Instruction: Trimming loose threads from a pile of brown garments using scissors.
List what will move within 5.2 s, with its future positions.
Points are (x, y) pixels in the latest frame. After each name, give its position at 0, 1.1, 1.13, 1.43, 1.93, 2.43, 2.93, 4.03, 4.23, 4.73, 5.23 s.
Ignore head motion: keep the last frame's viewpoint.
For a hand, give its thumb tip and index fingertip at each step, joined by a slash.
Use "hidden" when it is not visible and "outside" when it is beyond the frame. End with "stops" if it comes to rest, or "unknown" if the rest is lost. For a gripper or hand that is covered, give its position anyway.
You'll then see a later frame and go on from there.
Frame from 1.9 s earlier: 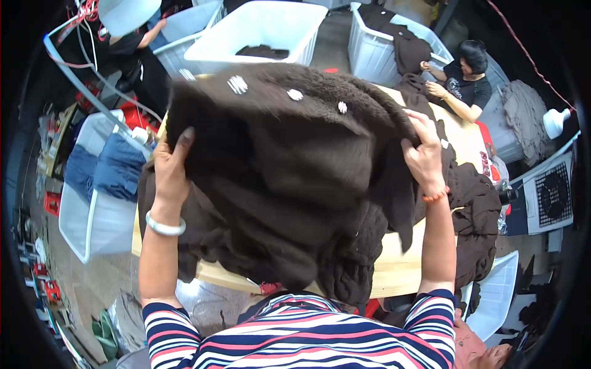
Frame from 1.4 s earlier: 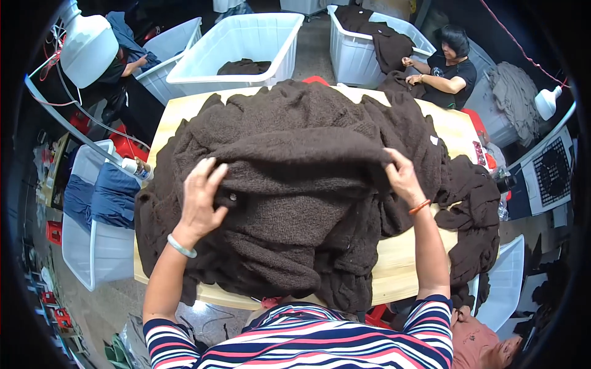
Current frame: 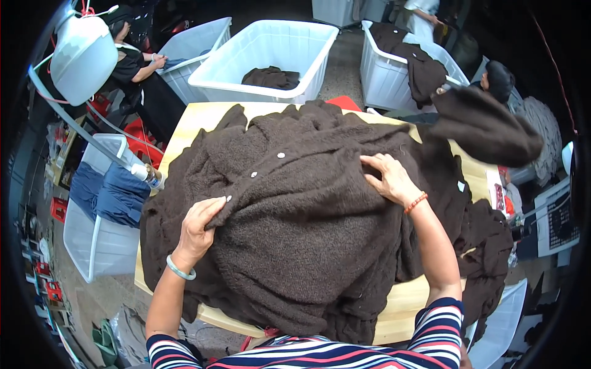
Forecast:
brown knit cardigan with buttons: (300, 226) (302, 232) (303, 232) (308, 241) (309, 232) (309, 248) (334, 227) (346, 235) (345, 233) (331, 215) (345, 233)
left hand: (210, 221)/(223, 201) (216, 232)/(220, 218) (214, 231)/(218, 217) (223, 243)/(231, 228) (264, 325)/(253, 308) (269, 338)/(286, 344) (284, 267)/(282, 236) (282, 236)/(285, 233) (279, 227)/(280, 228) (402, 249)/(422, 248) (283, 214)/(286, 204)
right hand: (368, 175)/(364, 158) (372, 147)/(361, 138) (375, 147)/(364, 138) (384, 173)/(375, 163) (371, 304)/(371, 303) (311, 340)/(321, 314) (410, 250)/(418, 239) (411, 280)/(411, 272) (436, 253)/(432, 255) (357, 300)/(386, 248) (447, 264)/(466, 244)

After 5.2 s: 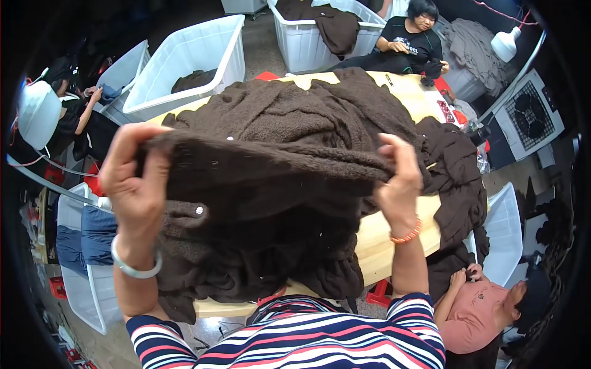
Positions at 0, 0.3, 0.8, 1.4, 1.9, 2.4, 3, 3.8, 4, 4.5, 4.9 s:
brown knit cardigan with buttons: (272, 175) (255, 188) (272, 184) (275, 193) (278, 198) (268, 189) (271, 186) (275, 185) (271, 186) stops
red-handled tool with metal tip and cord: (268, 300) (268, 300) (268, 300) (268, 300) (268, 307) (268, 306) (285, 281) (274, 277) (281, 267) (281, 262) (304, 251)
left hand: (164, 140)/(163, 132) (42, 187)/(37, 173) (196, 201)/(194, 203) (198, 238)/(196, 235) (198, 231)/(196, 225) (207, 240)/(203, 225) (222, 228)/(224, 221) (221, 222)/(222, 209) (237, 214)/(236, 205) (229, 216)/(232, 213) (253, 212)/(248, 203)
right hand: (380, 166)/(386, 138) (422, 184)/(433, 158) (371, 159)/(367, 148) (345, 186)/(345, 179) (283, 307)/(283, 306) (284, 313)/(290, 305) (308, 288)/(297, 271) (300, 289)/(285, 270) (304, 278)/(295, 260) (301, 274)/(296, 260) (322, 262)/(314, 247)

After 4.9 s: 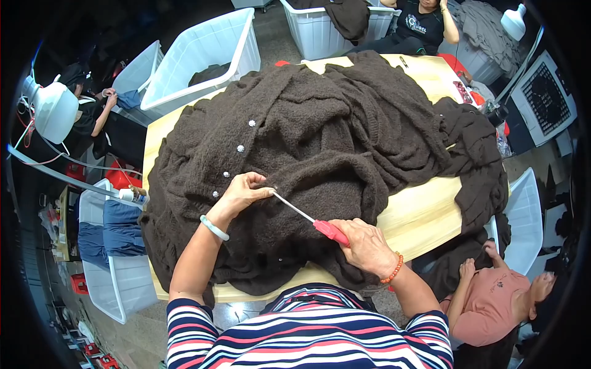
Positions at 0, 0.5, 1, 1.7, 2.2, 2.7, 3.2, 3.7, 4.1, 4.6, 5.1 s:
brown knit cardigan with buttons: (291, 171) (315, 158) (304, 167) (281, 159) (283, 157) (285, 154) (288, 152) (276, 167) (274, 174) (262, 184) (262, 179)
red-handled tool with metal tip and cord: (322, 227) (327, 230) (343, 222) (335, 220) (315, 200) (309, 194) (322, 185) (332, 235) (335, 241) (317, 275) (326, 252)
left hand: (272, 193)/(267, 184) (262, 195)/(265, 189) (272, 192)/(276, 183) (254, 168)/(242, 157) (233, 146)/(231, 141) (253, 136)/(251, 112) (256, 145)/(248, 125) (271, 181)/(275, 183) (263, 257)/(252, 241) (251, 236)/(256, 233) (261, 236)/(266, 234)
right hand: (341, 240)/(333, 224) (342, 241)/(342, 232) (356, 236)/(346, 218) (351, 231)/(340, 213) (330, 219)/(324, 203) (326, 211)/(319, 192) (333, 204)/(330, 186) (351, 246)/(345, 231) (354, 251)/(345, 235) (341, 283)/(337, 269) (345, 264)/(341, 252)

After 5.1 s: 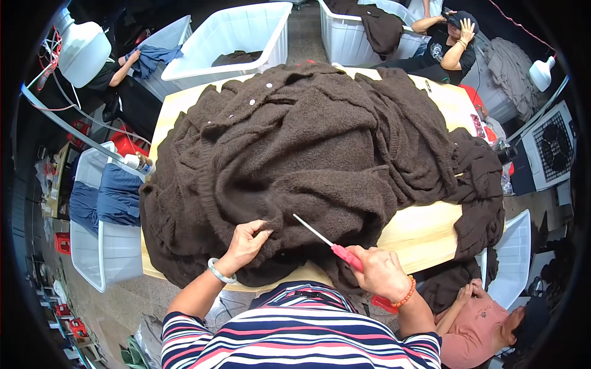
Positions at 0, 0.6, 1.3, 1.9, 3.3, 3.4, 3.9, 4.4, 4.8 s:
brown knit cardigan with buttons: (295, 171) (306, 162) (488, 191) (501, 200) (484, 191) stops
brown knit cardigan with buttons: hidden hidden hidden (341, 141) (269, 146) (264, 142) (280, 137) (276, 138) (268, 137)
red-handled tool with metal tip and cord: (342, 253) (325, 259) hidden hidden (397, 213) (390, 210) (374, 200) (359, 133) (318, 109)
left hand: (270, 228)/(275, 227) (210, 131)/(213, 127) (397, 263)/(420, 266) (459, 246)/(467, 239) (187, 173)/(188, 165) (194, 187)/(195, 179) (292, 139)/(282, 114) (264, 111)/(269, 115) (251, 115)/(258, 118)
right hand: (350, 268)/(349, 256) (344, 271)/(332, 254) (430, 229)/(436, 216) (520, 205)/(517, 214) (396, 226)/(399, 208) (390, 222)/(392, 202) (374, 214)/(376, 190) (359, 145)/(360, 140) (326, 121)/(324, 108)

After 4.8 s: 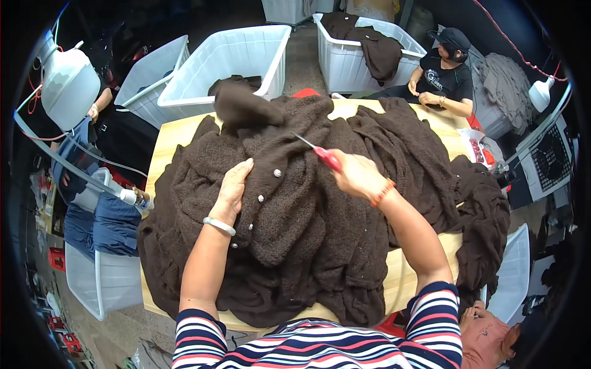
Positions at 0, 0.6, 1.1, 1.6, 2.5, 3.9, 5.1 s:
brown knit cardigan with buttons: (272, 184) (276, 180) (270, 191) (259, 192) (271, 181) (233, 184) (255, 184)
red-handled tool with metal tip and cord: (325, 156) (333, 224) (337, 250) (311, 282) (352, 248) (369, 231) (346, 217)
left hand: (254, 161)/(261, 164) (274, 170)/(276, 170) (272, 224)/(259, 204) (259, 216)/(260, 216) (263, 174)/(261, 176) (110, 191)/(117, 177) (276, 194)/(271, 173)
right hand: (334, 170)/(331, 154) (342, 242)/(339, 220) (348, 265)/(341, 243) (326, 295)/(316, 273) (353, 268)/(350, 248) (369, 245)/(369, 226) (350, 236)/(351, 217)

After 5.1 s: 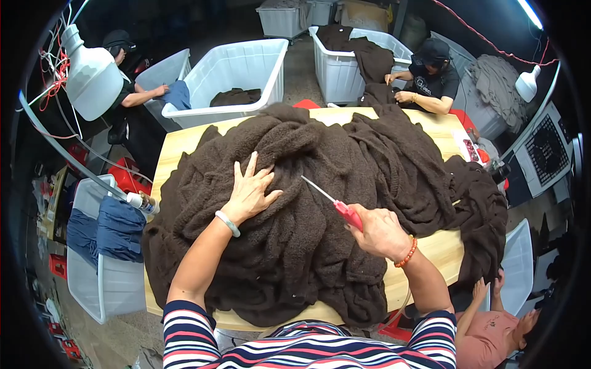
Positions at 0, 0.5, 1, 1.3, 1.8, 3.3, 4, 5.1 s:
brown knit cardigan with buttons: (259, 184) (254, 178) (267, 175) (267, 180) (249, 182) (249, 189) (250, 194) (433, 202)
red-handled tool with metal tip and cord: (344, 209) (320, 207) (332, 201) (316, 210) (309, 213) (273, 254) (286, 262) hidden
left hand: (279, 193)/(273, 174) (260, 161)/(259, 150) (273, 166)/(269, 161) (271, 172)/(267, 169) (241, 175)/(241, 172) (226, 205)/(229, 201) (230, 239)/(232, 233) (398, 281)/(401, 274)
right hand: (348, 227)/(348, 210) (329, 222)/(324, 203) (338, 218)/(338, 201) (325, 226)/(325, 211) (319, 230)/(317, 214) (290, 266)/(288, 252) (301, 275)/(293, 258) (439, 225)/(451, 203)

